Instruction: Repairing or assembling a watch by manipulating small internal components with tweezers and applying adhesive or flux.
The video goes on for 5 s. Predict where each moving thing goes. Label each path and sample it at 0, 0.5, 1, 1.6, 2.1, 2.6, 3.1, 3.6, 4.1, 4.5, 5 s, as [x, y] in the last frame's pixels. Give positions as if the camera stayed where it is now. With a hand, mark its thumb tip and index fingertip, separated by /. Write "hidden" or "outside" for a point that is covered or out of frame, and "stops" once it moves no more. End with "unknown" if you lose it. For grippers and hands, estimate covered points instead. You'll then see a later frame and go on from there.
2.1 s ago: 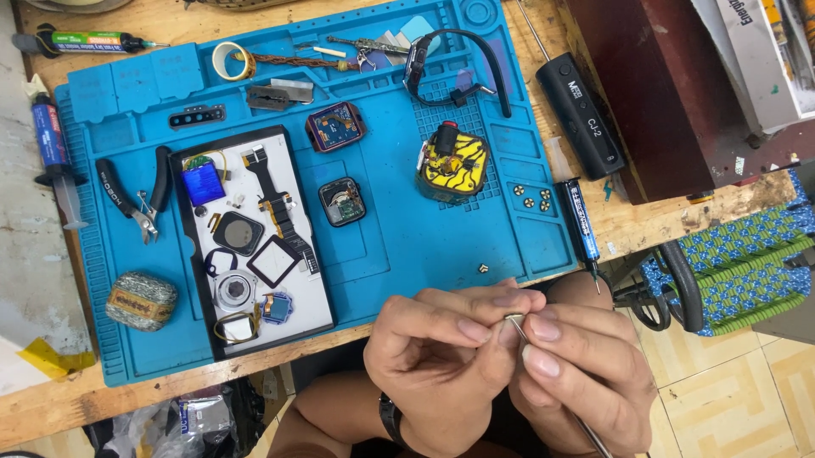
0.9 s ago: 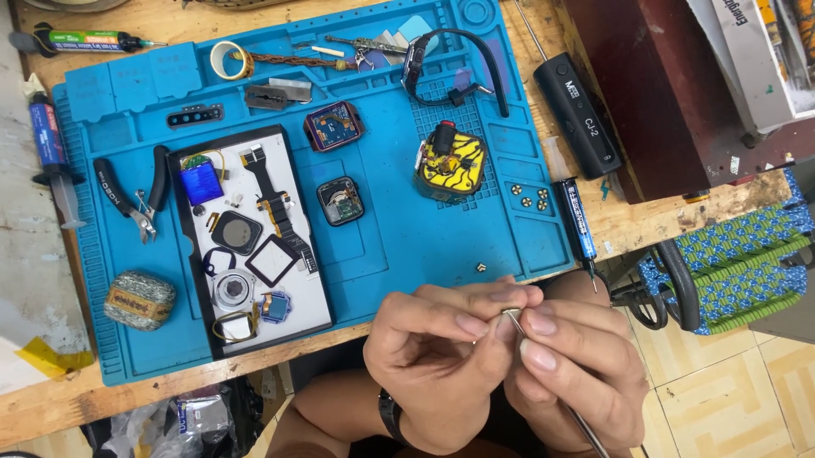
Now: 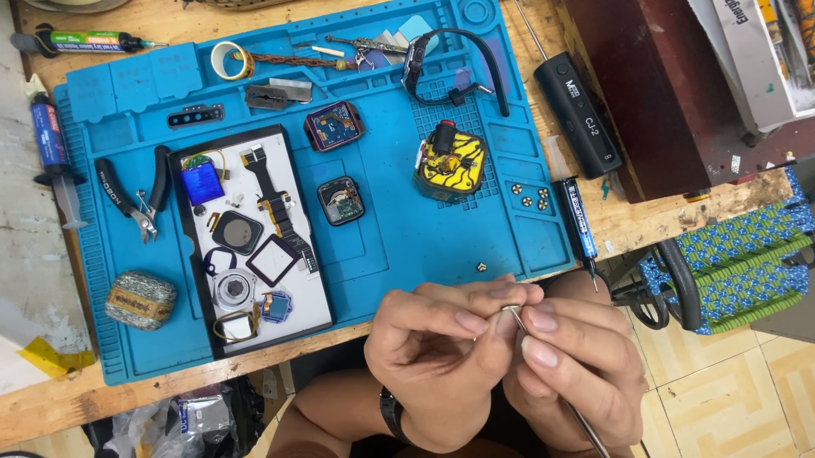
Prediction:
metal tweezers: [574, 411] [575, 411] [578, 409] [576, 414] [578, 408] [577, 414] [584, 405] [814, 349] [747, 350] [726, 344] [712, 356]
tiny pale metallic watch component: [511, 308] [511, 308] [511, 309] [512, 309] [511, 309] [512, 309] [514, 307] [525, 273] [550, 284] [578, 293] [575, 290]
left hand: [512, 315]/[475, 326] [513, 318]/[476, 328] [516, 315]/[477, 329] [515, 317]/[478, 328] [516, 318]/[479, 328] [516, 318]/[478, 328] [521, 314]/[479, 326] [525, 279]/[495, 292] [549, 294]/[519, 298] [571, 298]/[538, 298] [575, 297]/[542, 291]
right hand: [531, 371]/[536, 352] [528, 369]/[531, 349] [536, 370]/[543, 352] [528, 373]/[535, 351] [535, 370]/[542, 351] [530, 372]/[539, 351] [552, 375]/[555, 353] outside/[754, 283] [619, 290]/[615, 288] [585, 291]/[597, 276] [584, 288]/[593, 283]

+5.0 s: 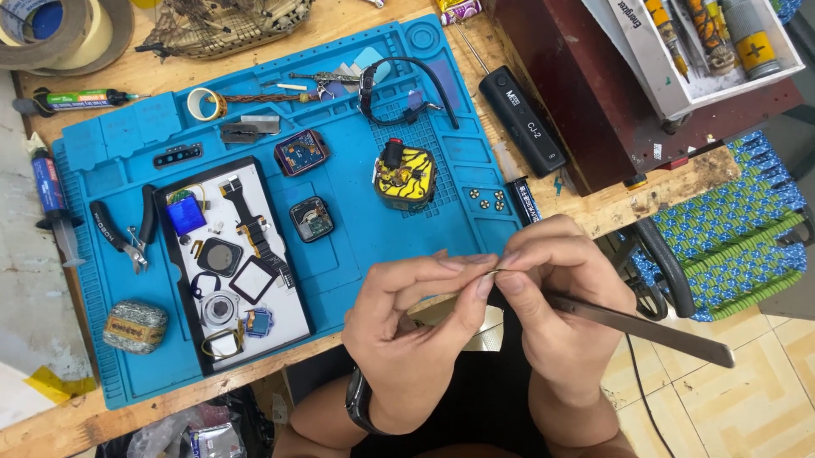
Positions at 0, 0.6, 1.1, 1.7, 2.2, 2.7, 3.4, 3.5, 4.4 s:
metal tweezers: [611, 318] [621, 305] [647, 295] [499, 303] [482, 319] [553, 355] [586, 365] [577, 366] [553, 364]
tiny pale metallic watch component: [493, 272] [506, 273] [501, 269] [367, 218] [374, 217] [390, 247] [456, 311] stops
left hand: [492, 278]/[457, 275] [506, 284]/[502, 272] [506, 274]/[501, 269] [369, 230]/[375, 233] [377, 228]/[378, 240] [393, 259]/[385, 259] [464, 313]/[448, 309] stops
right hand: [503, 270]/[513, 266] [519, 270]/[525, 267] [558, 249]/[546, 260] [454, 280]/[433, 256] [440, 274]/[429, 247] [513, 310]/[489, 281] [580, 403]/[527, 319] [554, 354]/[538, 307] [526, 360]/[545, 319]

